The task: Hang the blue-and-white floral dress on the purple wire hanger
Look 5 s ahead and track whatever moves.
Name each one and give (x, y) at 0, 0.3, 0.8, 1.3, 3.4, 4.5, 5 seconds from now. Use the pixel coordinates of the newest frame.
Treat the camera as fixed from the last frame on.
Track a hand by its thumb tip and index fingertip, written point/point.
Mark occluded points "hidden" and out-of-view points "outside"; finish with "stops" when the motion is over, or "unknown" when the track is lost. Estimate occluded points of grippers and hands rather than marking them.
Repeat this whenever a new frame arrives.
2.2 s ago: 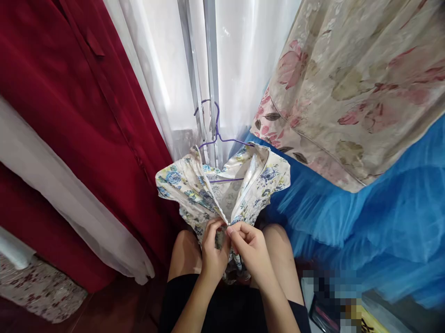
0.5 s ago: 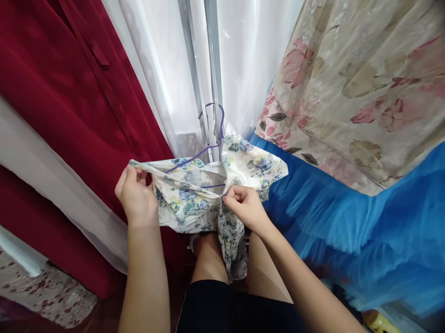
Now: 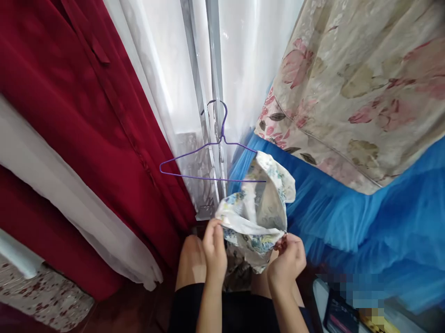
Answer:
blue-and-white floral dress: (254, 222) (272, 241) (265, 288) (244, 274) (229, 209) hidden hidden
left hand: (216, 224)/(220, 224) (260, 238)/(269, 241) (253, 278)/(256, 267) (193, 235)/(204, 233) (168, 183)/(172, 183) unknown
right hand: (285, 232)/(283, 234) (274, 235)/(258, 237) (270, 260)/(266, 259) (262, 265)/(263, 257) (281, 183)/(272, 183) unknown

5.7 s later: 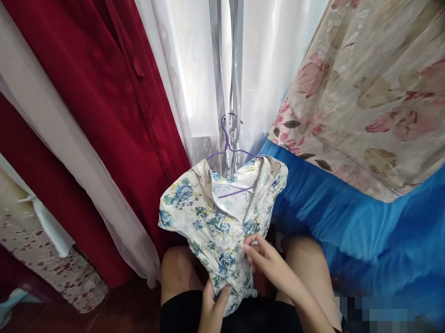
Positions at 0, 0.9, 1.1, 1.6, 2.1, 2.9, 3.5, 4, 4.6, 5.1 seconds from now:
blue-and-white floral dress: (222, 227) (222, 223) (227, 215) (235, 212) (234, 206) (222, 201) (242, 218) (262, 246) (287, 275) (239, 227)
left hand: (230, 282)/(226, 266) (219, 266)/(214, 262) (223, 256)/(215, 245) (249, 256)/(245, 267) (240, 241)/(240, 247) (157, 162)/(160, 169) (182, 218)/(186, 220) (259, 239)/(262, 238) (238, 274)/(228, 277) (200, 223)/(191, 236)
right hand: (244, 245)/(246, 248) (255, 235)/(262, 249) (250, 242)/(257, 256) (243, 205)/(247, 218) (241, 167)/(239, 173) (227, 196)/(234, 203) (250, 223)/(253, 233) (250, 260)/(247, 249) (311, 248)/(325, 256) (249, 166)/(248, 165)

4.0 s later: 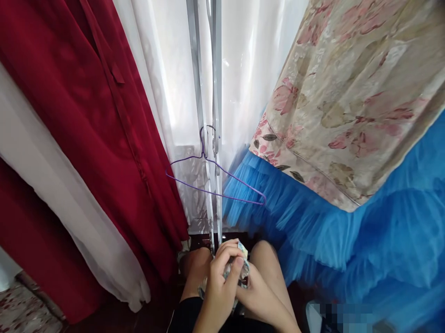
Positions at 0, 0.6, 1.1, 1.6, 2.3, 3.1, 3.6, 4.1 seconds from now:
blue-and-white floral dress: (240, 264) (265, 294) (216, 244) (214, 218) (214, 228) (150, 295) (246, 241) (222, 234)
purple wire hanger: (211, 175) (211, 175) (211, 175) (211, 175) (211, 175) (149, 236) (244, 167) (213, 173)
left hand: (237, 256)/(240, 255) (216, 297)/(206, 301) (176, 241)/(164, 257) (155, 190)/(161, 190) (174, 173)/(166, 184) (195, 187)/(195, 214) unknown
right hand: (227, 281)/(225, 268) (286, 263)/(299, 271) (228, 179)/(228, 178) (237, 179)/(236, 176) (261, 175)/(266, 184) (223, 221)/(222, 218) (310, 186)/(304, 194) (280, 190)/(277, 202)

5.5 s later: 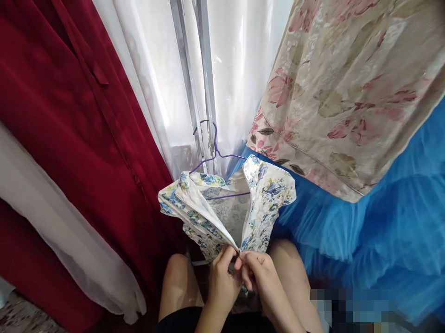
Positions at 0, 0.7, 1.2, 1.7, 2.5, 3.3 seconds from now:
blue-and-white floral dress: (226, 213) (225, 225) (214, 216) (232, 228) (270, 286) (209, 238)
left hand: (237, 262)/(242, 261) (216, 211)/(217, 199) (167, 165)/(170, 166) (180, 230)/(182, 234) (267, 268)/(250, 224) (163, 213)/(163, 210)
right hand: (237, 250)/(234, 267) (228, 181)/(219, 193) (224, 200)/(222, 213) (256, 226)/(255, 238) (267, 261)/(247, 264) (230, 191)/(228, 184)

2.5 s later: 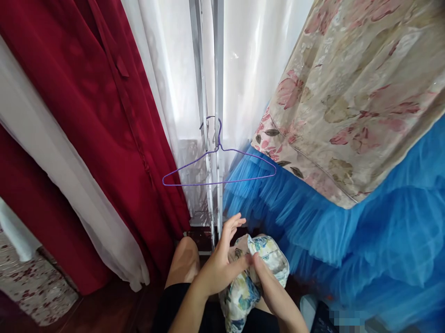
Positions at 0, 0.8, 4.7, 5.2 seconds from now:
blue-and-white floral dress: (254, 273) (205, 227) hidden (201, 220)
purple wire hanger: (220, 164) (220, 164) hidden (210, 161)
left hand: (252, 257)/(243, 218) (166, 200)/(167, 198) unknown
right hand: (254, 251)/(236, 253) (229, 186)/(228, 180) unknown

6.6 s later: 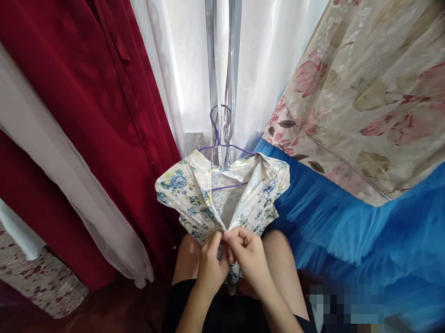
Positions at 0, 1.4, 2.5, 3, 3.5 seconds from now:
blue-and-white floral dress: (222, 203) (229, 203) (266, 265) (233, 225) (222, 208)
left hand: (227, 244)/(229, 247) (172, 201)/(171, 205) (234, 277)/(232, 281) (204, 230)/(201, 244) (168, 173)/(173, 172)
right hand: (225, 229)/(229, 247) (222, 206)/(229, 215) (290, 240)/(298, 248) (240, 163)/(240, 167) (250, 164)/(254, 162)

